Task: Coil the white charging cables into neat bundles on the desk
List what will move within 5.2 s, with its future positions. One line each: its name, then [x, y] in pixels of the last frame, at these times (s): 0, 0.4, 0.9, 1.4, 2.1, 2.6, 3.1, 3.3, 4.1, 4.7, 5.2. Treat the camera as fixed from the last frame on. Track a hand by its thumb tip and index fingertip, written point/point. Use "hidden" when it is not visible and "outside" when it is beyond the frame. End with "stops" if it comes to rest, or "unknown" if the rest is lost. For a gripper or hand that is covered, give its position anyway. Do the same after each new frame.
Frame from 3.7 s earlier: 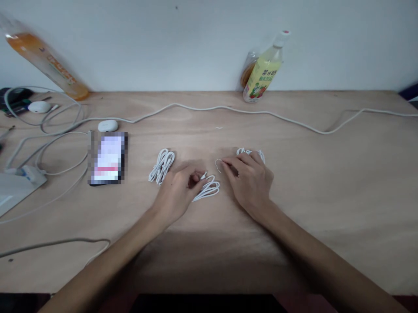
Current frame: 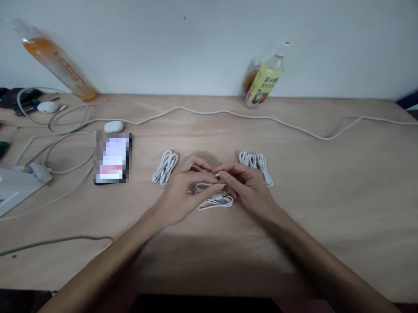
white USB charging cable: [215, 197] [213, 197] [203, 199] [208, 182] [212, 173] [213, 170] [212, 170] [213, 170] [217, 174] [215, 181] [215, 178]
left hand: [220, 186]/[221, 187] [214, 179]/[211, 171] [202, 168]/[200, 186] [211, 168]/[216, 168] [189, 147]/[209, 145] [192, 151]/[202, 140] [199, 161]/[212, 154] [205, 165]/[215, 153] [202, 161]/[217, 162] [210, 163]/[215, 173] [208, 162]/[223, 159]
right hand: [217, 174]/[211, 175] [220, 173]/[213, 171] [204, 195]/[219, 208] [214, 178]/[213, 183] [241, 158]/[237, 167] [244, 153]/[242, 168] [228, 161]/[220, 162] [226, 162]/[221, 166] [234, 159]/[235, 173] [229, 162]/[236, 182] [227, 161]/[238, 190]

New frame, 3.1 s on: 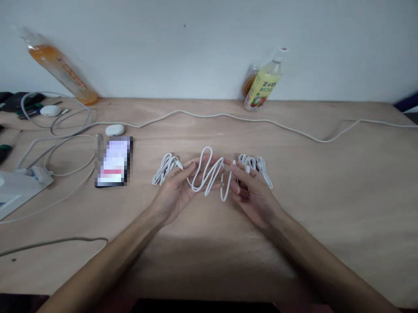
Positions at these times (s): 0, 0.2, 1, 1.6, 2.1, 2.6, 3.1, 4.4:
white USB charging cable: [212, 173] [212, 173] [217, 177] [214, 184] [214, 180] [213, 175] stops
left hand: [198, 163]/[212, 157] [204, 167]/[215, 156] [201, 164]/[216, 165] [209, 166]/[214, 176] [207, 165]/[223, 161] [196, 160]/[215, 156] [211, 171]/[211, 152] [211, 171]/[213, 169]
right hand: [227, 163]/[219, 165] [226, 165]/[220, 168] [233, 162]/[235, 175] [228, 165]/[236, 185] [226, 164]/[238, 193] [236, 156]/[225, 169] [221, 170]/[224, 172] [226, 165]/[230, 171]

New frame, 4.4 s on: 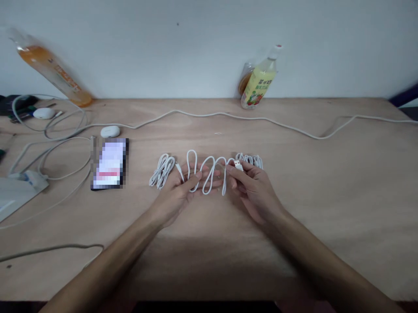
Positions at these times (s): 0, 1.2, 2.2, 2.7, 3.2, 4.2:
white USB charging cable: [208, 175] [209, 176] [209, 178] [208, 179] [209, 182] [213, 184]
left hand: [208, 171]/[210, 169] [190, 158]/[196, 146] [202, 163]/[216, 163] [202, 163]/[212, 168] [207, 167]/[220, 167] [213, 174]/[226, 177]
right hand: [223, 164]/[227, 170] [224, 167]/[218, 175] [225, 166]/[213, 188] [222, 169]/[209, 177] [215, 175]/[213, 191] [214, 176]/[216, 194]

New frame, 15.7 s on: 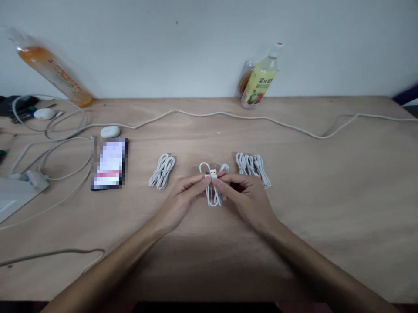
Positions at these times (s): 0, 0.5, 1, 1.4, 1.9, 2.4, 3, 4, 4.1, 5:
right hand: [212, 180]/[210, 192] [211, 180]/[210, 193] [211, 181]/[210, 194] [212, 180]/[211, 194] [212, 179]/[214, 197] [213, 179]/[216, 196] stops

